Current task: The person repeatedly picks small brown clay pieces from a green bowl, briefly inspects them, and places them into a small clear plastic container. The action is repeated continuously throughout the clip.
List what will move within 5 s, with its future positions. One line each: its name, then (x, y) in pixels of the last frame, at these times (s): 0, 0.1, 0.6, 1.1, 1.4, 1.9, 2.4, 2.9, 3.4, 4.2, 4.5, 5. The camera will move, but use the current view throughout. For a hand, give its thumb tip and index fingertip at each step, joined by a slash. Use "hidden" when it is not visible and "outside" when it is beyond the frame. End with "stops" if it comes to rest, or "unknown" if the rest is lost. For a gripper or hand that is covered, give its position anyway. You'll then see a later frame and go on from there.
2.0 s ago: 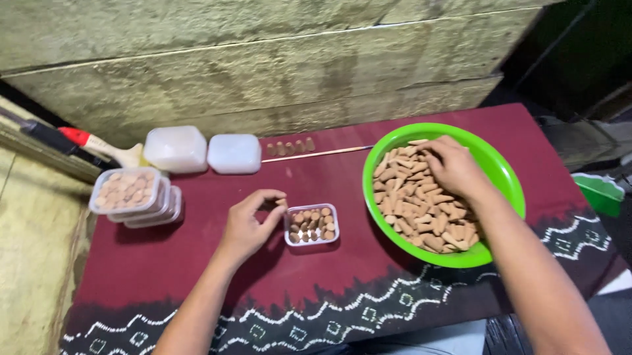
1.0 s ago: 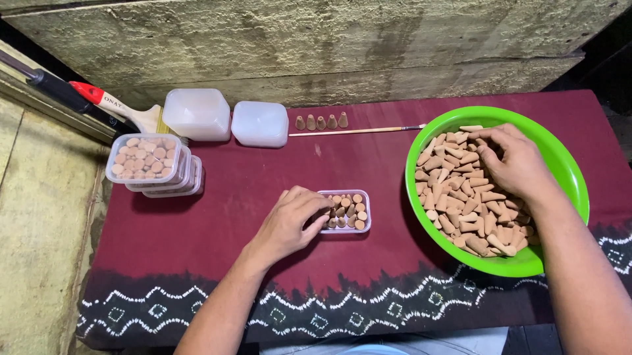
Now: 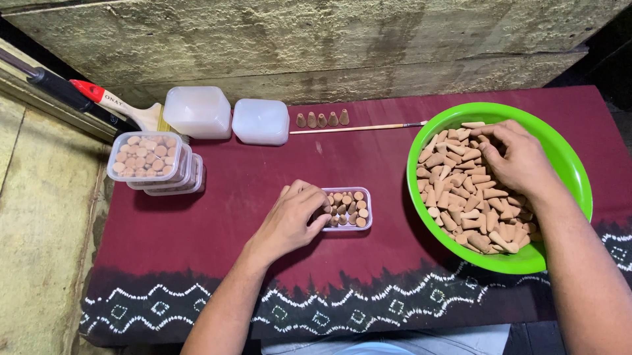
small brown clay cone: (327, 208) (327, 208) (318, 222) stops
small brown clay cone: (480, 139) (480, 140) (482, 139) (541, 157) (520, 203) (509, 211) (544, 204) (546, 205) (569, 202) (562, 207) stops
left hand: (329, 218)/(321, 211) (328, 218)/(321, 211) (326, 207)/(318, 209) (314, 209)/(307, 221) (401, 222)/(400, 201) (473, 234)/(435, 181) (496, 257)/(506, 211) (457, 180)/(489, 157) (502, 248)/(531, 213) (450, 207)/(464, 177) (484, 200)/(468, 160) (463, 194)/(460, 174)
right hand: (480, 145)/(474, 133) (481, 145)/(473, 133) (480, 142)/(476, 133) (546, 164)/(535, 149) (526, 208)/(518, 193) (519, 211)/(506, 199) (550, 207)/(540, 196) (551, 205)/(543, 194) (573, 210)/(573, 194) (564, 213)/(560, 200) (557, 213)/(554, 198) (562, 211)/(556, 195)

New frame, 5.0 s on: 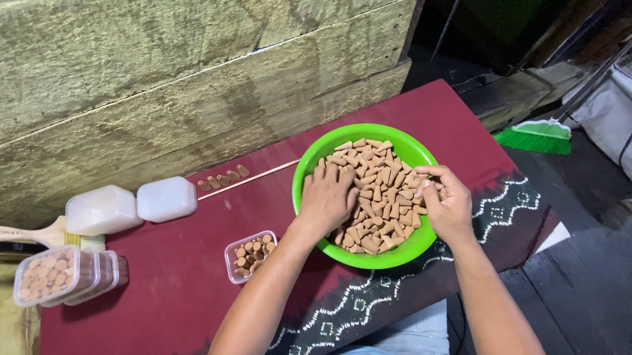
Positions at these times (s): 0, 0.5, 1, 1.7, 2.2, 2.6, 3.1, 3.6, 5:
left hand: (357, 192)/(352, 175) (404, 244)/(405, 206) (368, 185)/(372, 173) (365, 214)/(381, 186) (356, 172)/(364, 153) (368, 183)/(368, 154) (395, 238)/(396, 209) (355, 205)/(348, 180) (369, 180)/(375, 159)

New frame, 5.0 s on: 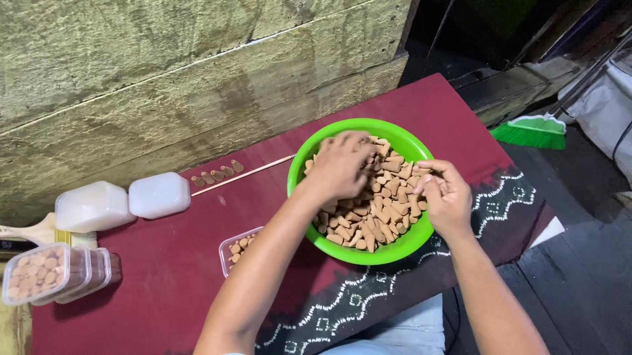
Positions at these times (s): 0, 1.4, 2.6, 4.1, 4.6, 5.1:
small brown clay cone: (424, 172) (428, 172) (434, 171) (412, 176) (410, 177) (429, 170)
left hand: (365, 175)/(371, 154) (386, 203)/(378, 180) (404, 186)/(408, 176) (395, 175)/(405, 161) (395, 177)/(403, 161) (386, 177)/(391, 162)
right hand: (428, 175)/(419, 166) (432, 176)/(423, 166) (436, 174)/(429, 165) (416, 182)/(417, 162) (414, 184)/(413, 166) (431, 176)/(434, 159)

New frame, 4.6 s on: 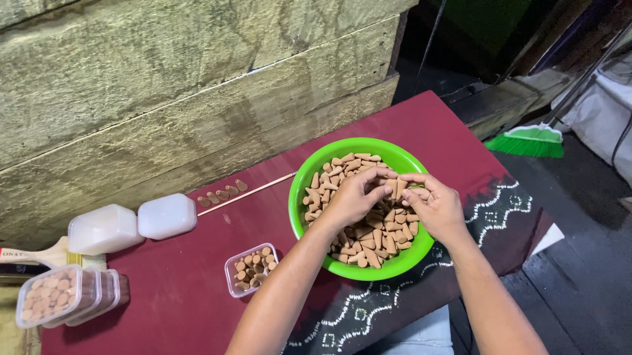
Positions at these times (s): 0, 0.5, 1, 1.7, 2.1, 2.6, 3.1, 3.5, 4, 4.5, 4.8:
small brown clay cone: (401, 186) (418, 178) (415, 181) (415, 181) (417, 183) (417, 181) (416, 181) (410, 180) stops
left hand: (386, 187)/(393, 171) (378, 187)/(383, 173) (369, 206)/(384, 196) (387, 188)/(386, 181) (382, 190)/(385, 177) (395, 220)/(390, 199) (387, 259)/(398, 211) (367, 191)/(369, 168) (376, 222)/(392, 209) (370, 204)/(382, 198) (385, 236)/(396, 231)
right hand: (405, 192)/(403, 176) (421, 185)/(422, 168) (417, 186)/(421, 170) (418, 185)/(420, 171) (420, 187)/(422, 172) (421, 185)/(424, 172) (419, 185)/(421, 170) (413, 185)/(412, 171) stops

